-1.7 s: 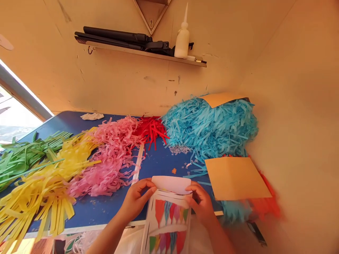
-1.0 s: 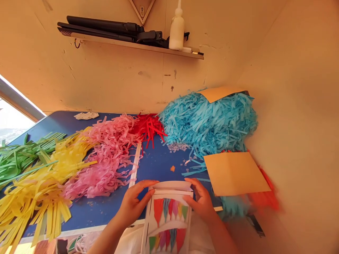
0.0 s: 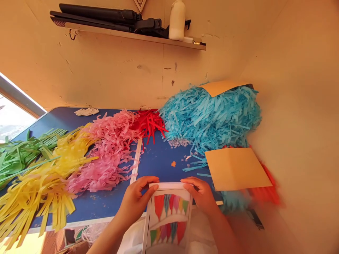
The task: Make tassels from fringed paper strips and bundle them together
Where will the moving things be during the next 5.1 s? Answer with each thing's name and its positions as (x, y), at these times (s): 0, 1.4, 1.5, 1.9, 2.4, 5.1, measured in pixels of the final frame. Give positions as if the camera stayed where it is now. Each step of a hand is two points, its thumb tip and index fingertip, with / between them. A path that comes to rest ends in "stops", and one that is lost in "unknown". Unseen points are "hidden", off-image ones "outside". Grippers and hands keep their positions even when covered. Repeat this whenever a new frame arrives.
white tassel garland package: (168, 219) (166, 225) (168, 218) (173, 217) (182, 216) (193, 238)
tan paper sheet: (236, 169) (236, 169) (236, 169) (236, 169) (236, 169) (222, 210)
left hand: (156, 184)/(158, 181) (167, 194)/(165, 187) (167, 191)/(166, 184) (173, 192)/(176, 184) (185, 189)/(182, 181) (186, 238)/(184, 228)
right hand: (186, 184)/(180, 183) (169, 186)/(168, 189) (173, 185)/(172, 186) (182, 193)/(181, 179) (188, 195)/(186, 189) (247, 212)/(239, 204)

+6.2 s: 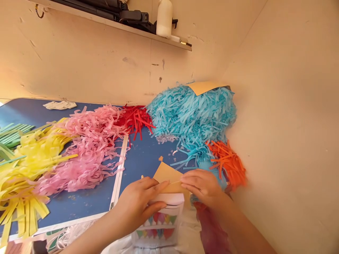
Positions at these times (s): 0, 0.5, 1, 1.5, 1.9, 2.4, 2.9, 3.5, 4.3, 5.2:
white tassel garland package: (158, 222) (157, 223) (156, 225) (156, 225) (163, 217) (166, 212) (170, 207) (160, 231) outside (162, 221)
tan paper sheet: (169, 180) (173, 180) (170, 179) (170, 179) (170, 180) (197, 69) (211, 87) (216, 87) stops
right hand: (185, 184)/(178, 183) (202, 180)/(201, 167) (189, 183)/(185, 186) (185, 182)/(179, 184) (207, 185)/(205, 159) (239, 82)/(264, 73) (242, 87)/(271, 80) (176, 208)/(192, 176) (188, 224)/(215, 173) (165, 222)/(164, 218)

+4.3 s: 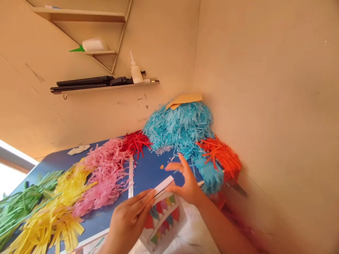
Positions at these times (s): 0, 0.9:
white tassel garland package: (162, 218) (162, 204)
left hand: (150, 203)/(156, 195) (155, 215)/(159, 205)
right hand: (170, 191)/(183, 157) (162, 202)/(164, 203)

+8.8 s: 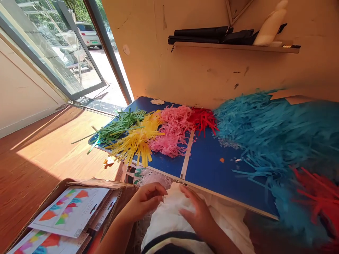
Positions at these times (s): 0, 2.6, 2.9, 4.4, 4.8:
orange fringed tissue sheet: hidden outside outside (195, 142) (216, 166)
left hand: (163, 197)/(164, 197) (258, 211)/(260, 211) (333, 179)/(335, 177) (177, 142)/(182, 141) (205, 173)/(212, 171)
right hand: (184, 211)/(180, 199) outside outside (188, 137)/(191, 131) (267, 185)/(259, 192)

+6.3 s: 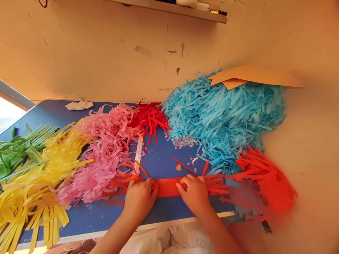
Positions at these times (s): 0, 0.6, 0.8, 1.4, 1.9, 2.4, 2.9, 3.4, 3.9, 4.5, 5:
orange fringed tissue sheet: (167, 187) (165, 182) (165, 181) (164, 182) (162, 180) (162, 179) (164, 183) (163, 183) (162, 183) (163, 183) (166, 185)
left hand: (153, 184)/(151, 189) (157, 200)/(162, 193) (155, 195)/(159, 193) (151, 188)/(155, 189) (153, 179)/(147, 188) (157, 188)/(157, 185) (151, 186)/(153, 189) (150, 182)/(146, 188) (152, 187)/(158, 186) (156, 187)/(159, 187) (151, 186)/(150, 190)
right hand: (180, 182)/(181, 188) (177, 197)/(168, 192) (178, 187)/(172, 186) (175, 182)/(175, 184) (175, 174)/(180, 179) (169, 178)/(171, 182) (176, 178)/(176, 182) (178, 177)/(180, 181) (171, 180)/(171, 184) (168, 182)/(169, 186) (179, 180)/(181, 183)

